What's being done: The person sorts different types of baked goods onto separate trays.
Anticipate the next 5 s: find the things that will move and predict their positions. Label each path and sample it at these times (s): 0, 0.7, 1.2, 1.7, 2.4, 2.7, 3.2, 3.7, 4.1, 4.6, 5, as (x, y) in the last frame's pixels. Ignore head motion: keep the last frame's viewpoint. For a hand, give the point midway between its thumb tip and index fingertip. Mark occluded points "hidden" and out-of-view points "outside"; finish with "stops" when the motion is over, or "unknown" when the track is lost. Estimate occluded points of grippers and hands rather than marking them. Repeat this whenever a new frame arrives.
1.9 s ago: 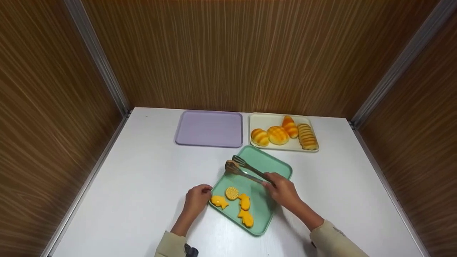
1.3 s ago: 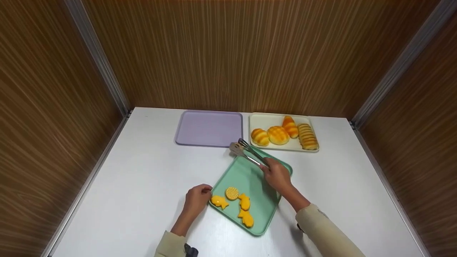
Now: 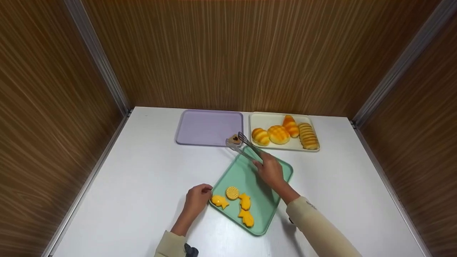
metal tongs: (247, 149) (251, 177) (252, 195) (253, 195) (253, 185) (252, 172) (247, 158) (238, 148) (235, 144) (236, 150) (241, 165)
round yellow biscuit: (232, 193) (232, 193) (232, 193) (232, 193) (232, 180) (232, 166) (229, 149) (222, 141) stops
right hand: (260, 157) (267, 183) (270, 197) (270, 197) (270, 188) (267, 176) (259, 161) (249, 153) (246, 150) (250, 156) (256, 171)

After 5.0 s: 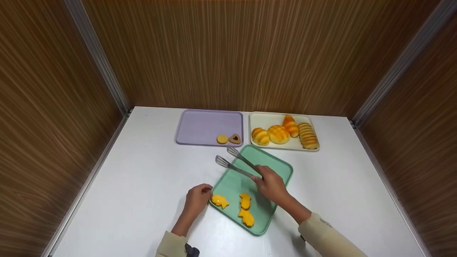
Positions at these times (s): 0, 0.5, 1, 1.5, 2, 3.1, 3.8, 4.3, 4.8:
metal tongs: (241, 164) (242, 188) (245, 200) (247, 198) (246, 199) (249, 176) (250, 156) (249, 142) (242, 132)
orange fish-shaped biscuit: (220, 201) (220, 201) (220, 201) (221, 198) (222, 197) (227, 167) (234, 150) (235, 135) (232, 129)
right hand: (256, 170) (259, 191) (261, 201) (263, 200) (262, 201) (266, 180) (262, 160) (262, 149) (255, 140)

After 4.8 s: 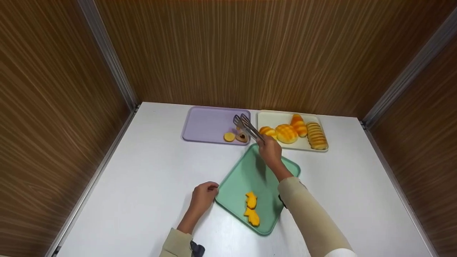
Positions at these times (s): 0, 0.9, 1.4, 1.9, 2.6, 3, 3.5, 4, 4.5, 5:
metal tongs: (250, 130) (254, 132) (257, 136) (267, 155) (276, 187) (275, 194) (270, 192) (274, 191) (274, 188) (270, 185)
orange fish-shaped biscuit: (251, 200) (251, 200) (251, 200) (251, 200) (251, 200) (251, 200) (253, 194) (255, 190) (254, 186) (252, 180)
right hand: (263, 139) (266, 140) (272, 142) (284, 160) (294, 187) (294, 192) (290, 191) (294, 191) (293, 190) (289, 187)

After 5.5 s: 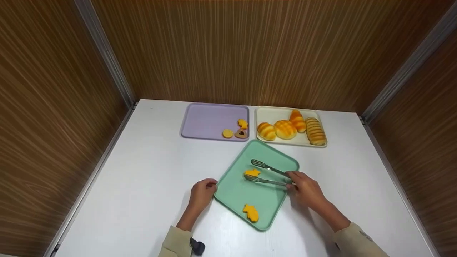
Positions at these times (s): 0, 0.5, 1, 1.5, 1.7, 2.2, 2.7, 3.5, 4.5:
metal tongs: (271, 176) (270, 177) (267, 171) (258, 158) (256, 150) (251, 133) (242, 129) (242, 128) (262, 167)
orange fish-shaped biscuit: (252, 173) (252, 172) (250, 166) (241, 152) (240, 144) (239, 126) (232, 124) stops
right hand: (289, 178) (289, 179) (285, 175) (274, 163) (271, 155) (265, 141) (255, 136) (255, 136) (278, 170)

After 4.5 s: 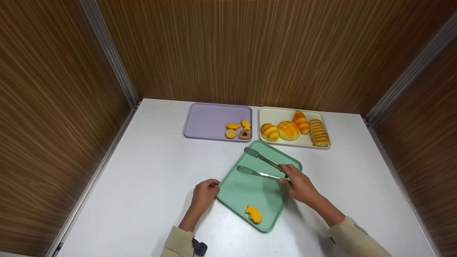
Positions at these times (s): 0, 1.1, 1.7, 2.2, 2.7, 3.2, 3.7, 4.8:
metal tongs: (265, 168) (278, 209) (280, 203) (276, 205) (273, 199) (270, 190) (263, 170) (237, 142)
orange fish-shaped biscuit: (253, 214) (256, 214) (254, 205) (252, 200) (250, 192) (246, 180) (242, 158) (223, 132)
right hand: (281, 171) (297, 202) (300, 202) (297, 206) (294, 202) (288, 196) (279, 177) (250, 151)

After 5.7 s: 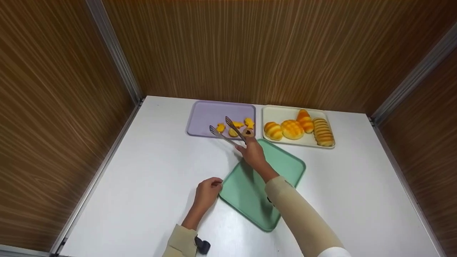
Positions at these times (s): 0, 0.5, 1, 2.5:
metal tongs: (231, 136) (248, 134) (297, 148) (326, 173)
right hand: (244, 142) (261, 145) (307, 163) (335, 184)

